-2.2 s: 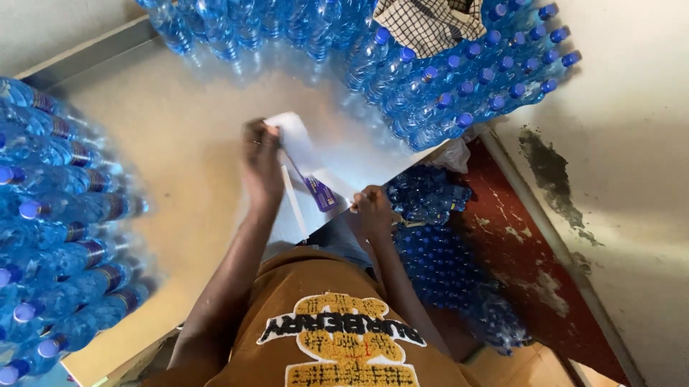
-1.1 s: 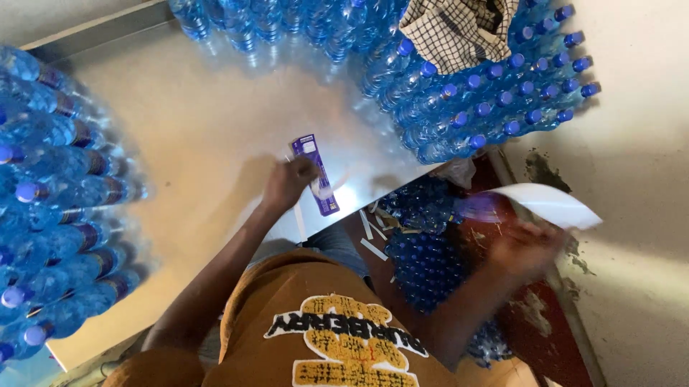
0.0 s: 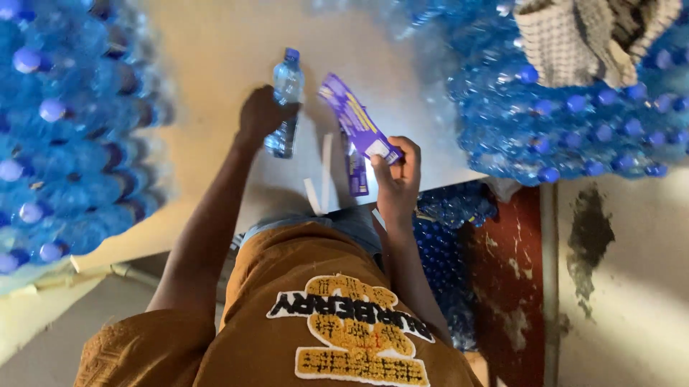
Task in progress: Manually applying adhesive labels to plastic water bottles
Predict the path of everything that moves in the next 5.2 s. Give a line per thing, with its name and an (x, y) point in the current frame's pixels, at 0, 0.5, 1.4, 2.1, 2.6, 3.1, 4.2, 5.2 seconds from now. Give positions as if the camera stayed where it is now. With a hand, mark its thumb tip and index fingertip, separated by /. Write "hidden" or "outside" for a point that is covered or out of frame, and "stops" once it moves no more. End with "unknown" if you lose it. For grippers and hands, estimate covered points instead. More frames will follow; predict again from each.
blue plastic water bottle: (284, 104) (285, 117) (285, 117) (285, 117) (285, 117) (285, 117) (255, 120) (293, 117)
purple adhesive label: (357, 120) (280, 145) (280, 154) (275, 152) (275, 151) (274, 153) (242, 149) (269, 157)
left hand: (308, 108)/(278, 101) (258, 137)/(262, 142) (265, 154)/(263, 154) (264, 154)/(259, 149) (262, 150)/(261, 146) (261, 151)/(260, 149) (241, 150)/(251, 154) (288, 159)/(261, 139)
right hand: (370, 157)/(389, 140) (306, 158)/(317, 142) (313, 141)/(310, 152) (311, 136)/(306, 149) (312, 139)/(309, 151) (311, 140)/(309, 150) (258, 164)/(252, 136) (336, 88)/(296, 91)

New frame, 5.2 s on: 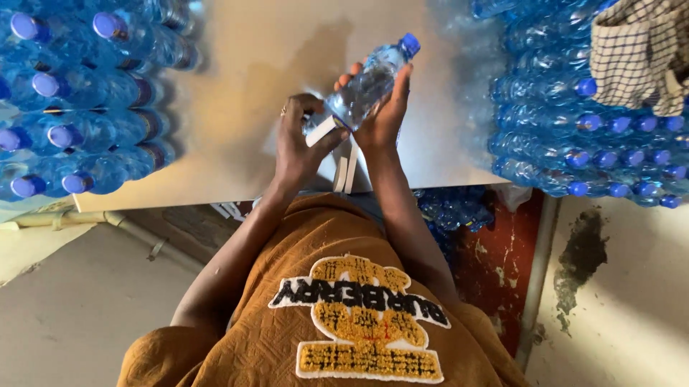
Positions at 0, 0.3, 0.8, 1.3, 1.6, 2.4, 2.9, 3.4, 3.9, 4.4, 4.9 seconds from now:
blue plastic water bottle: (368, 88) (381, 102) (392, 127) (352, 112) (230, 116) (155, 86) stops
purple adhesive label: (325, 127) (339, 136) (355, 163) (318, 144) hidden hidden hidden hidden hidden hidden hidden
purple adhesive label: hidden hidden hidden hidden hidden (394, 128) (392, 128) (401, 151) (409, 142) (373, 47) (416, 152)
stack of purple labels: (386, 156) (386, 156) (386, 156) (386, 156) (386, 156) (393, 131) stops
left hand: (347, 132)/(319, 107) (363, 148)/(334, 117) (356, 137)/(345, 139) (339, 153)/(324, 104) (255, 126)/(217, 109) (183, 101)/(147, 86) (380, 110)/(389, 108) (417, 155)/(414, 154) (414, 140)/(415, 141) (363, 35)/(359, 32) (453, 175)/(457, 155)
right hand: (410, 67)/(367, 62) (440, 78)/(388, 62) (450, 86)/(403, 78) (409, 90)/(360, 68) (315, 116)/(319, 79) (393, 150)/(396, 152) (399, 164)/(388, 155) (435, 154)/(431, 153) (444, 167)/(456, 155) (418, 210)/(416, 213) (441, 170)/(441, 162)

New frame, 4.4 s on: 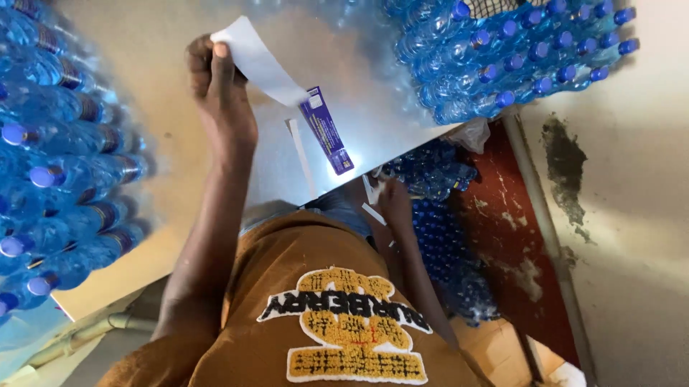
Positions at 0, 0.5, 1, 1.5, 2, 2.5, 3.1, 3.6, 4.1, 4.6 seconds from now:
blue plastic water bottle: hidden hidden hidden hidden (356, 37) (255, 111) (248, 120) stops
purple adhesive label: (258, 62) (348, 136) (460, 124) (584, 217) (410, 168) (308, 121) (265, 167) (264, 171) stops
left hand: (220, 49)/(221, 49) (367, 133)/(364, 115) (258, 77)/(259, 81) (384, 136)/(386, 120) (360, 48)/(354, 34) (268, 114)/(244, 120) (242, 149)/(240, 154) (242, 158)/(237, 161) stops
right hand: (385, 189)/(384, 192) (358, 135)/(360, 130) (533, 156)/(527, 161) (543, 217)/(550, 211) (431, 178)/(442, 175) (327, 110)/(333, 104) (290, 143)/(291, 143) (283, 130)/(282, 139) stops

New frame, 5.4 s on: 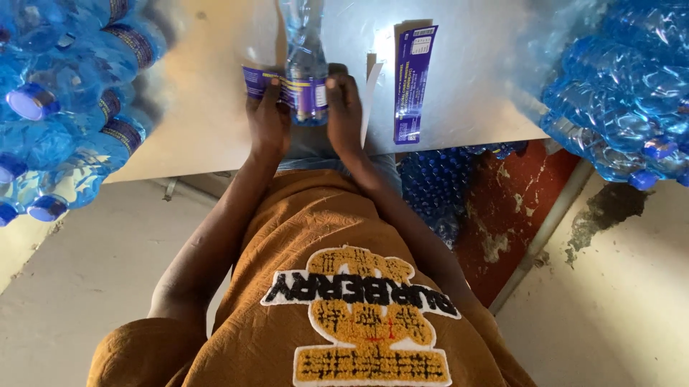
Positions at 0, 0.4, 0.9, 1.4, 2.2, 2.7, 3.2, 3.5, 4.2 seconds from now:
blue plastic water bottle: (306, 52) (285, 55) (301, 59) (345, 89) (400, 167) (364, 149) (170, 127) (124, 112) (123, 115)
purple adhesive label: (284, 90) (269, 93) (264, 101) (285, 131) (346, 186) (320, 166) hidden hidden hidden
left hand: (278, 74)/(276, 72) (296, 104)/(287, 91) (276, 95)/(270, 99) (329, 150)/(299, 100) (365, 200)/(343, 175) (313, 150)/(312, 128) (205, 110)/(162, 108) (168, 97)/(110, 93) (282, 131)/(283, 122)
right hand: (329, 78)/(325, 83) (302, 96)/(302, 81) (292, 38)/(291, 26) (426, 53)/(337, 34) (489, 114)/(430, 87) (457, 117)/(382, 89) (351, 82)/(364, 45) (420, 102)/(428, 114) (435, 104)/(435, 103)

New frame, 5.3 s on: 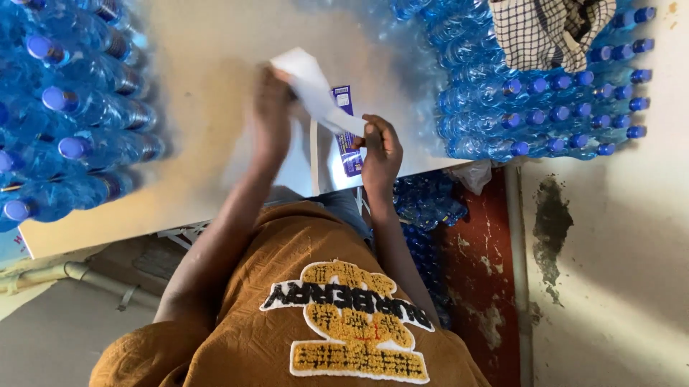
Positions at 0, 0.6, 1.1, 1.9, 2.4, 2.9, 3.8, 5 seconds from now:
blue plastic water bottle: hidden hidden hidden (281, 49) (260, 75) stops
purple adhesive label: (317, 90) (316, 101) (521, 91) (366, 85) (264, 117) (265, 118) (256, 119) (255, 123)
white backing paper strip: hidden hidden (269, 102) (207, 164) stops
left hand: (279, 80)/(282, 68) (321, 94)/(319, 82) (270, 94)/(265, 102) (302, 51)/(274, 51) (283, 128)/(264, 118) (249, 109)/(247, 117) (243, 104)/(240, 111) (255, 121)/(234, 116)
right hand: (369, 127)/(364, 118) (326, 104)/(326, 94) (551, 126)/(538, 123) (378, 118)/(393, 111) (305, 110)/(305, 113) (294, 109)/(298, 113) (295, 112)/(294, 120) (272, 127)/(282, 122)

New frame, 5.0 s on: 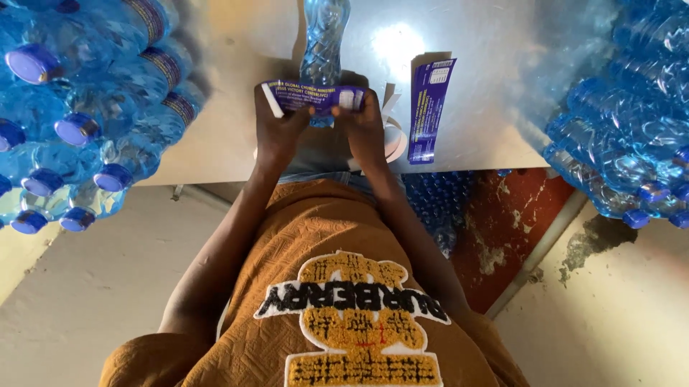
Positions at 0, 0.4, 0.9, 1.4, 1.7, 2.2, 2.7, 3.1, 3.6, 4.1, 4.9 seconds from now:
blue plastic water bottle: (323, 54) (313, 58) (299, 61) (315, 72) (337, 108) (381, 210) (388, 255) (251, 205) (171, 165) (165, 177) (162, 177)
purple adhesive label: (312, 97) (291, 95) (276, 99) (268, 96) (293, 134) (329, 208) (355, 248) hidden hidden hidden hidden
left hand: (313, 104)/(287, 90) (299, 107)/(295, 85) (277, 105)/(286, 85) (297, 121)/(261, 80) (327, 147)/(291, 107) (357, 220)/(323, 177) (351, 232)/(341, 222) (291, 169)/(247, 141) (203, 139)/(164, 142) (202, 158)/(160, 165) (398, 128)/(395, 96)
right hand: (332, 104)/(346, 90) (335, 95)/(334, 74) (315, 96)/(301, 70) (307, 43)/(302, 37) (376, 72)/(333, 50) (481, 146)/(389, 147) (478, 175)/(395, 183) (253, 233)/(244, 156) (430, 89)/(452, 72) (416, 101)/(439, 98) (452, 115)/(447, 110)

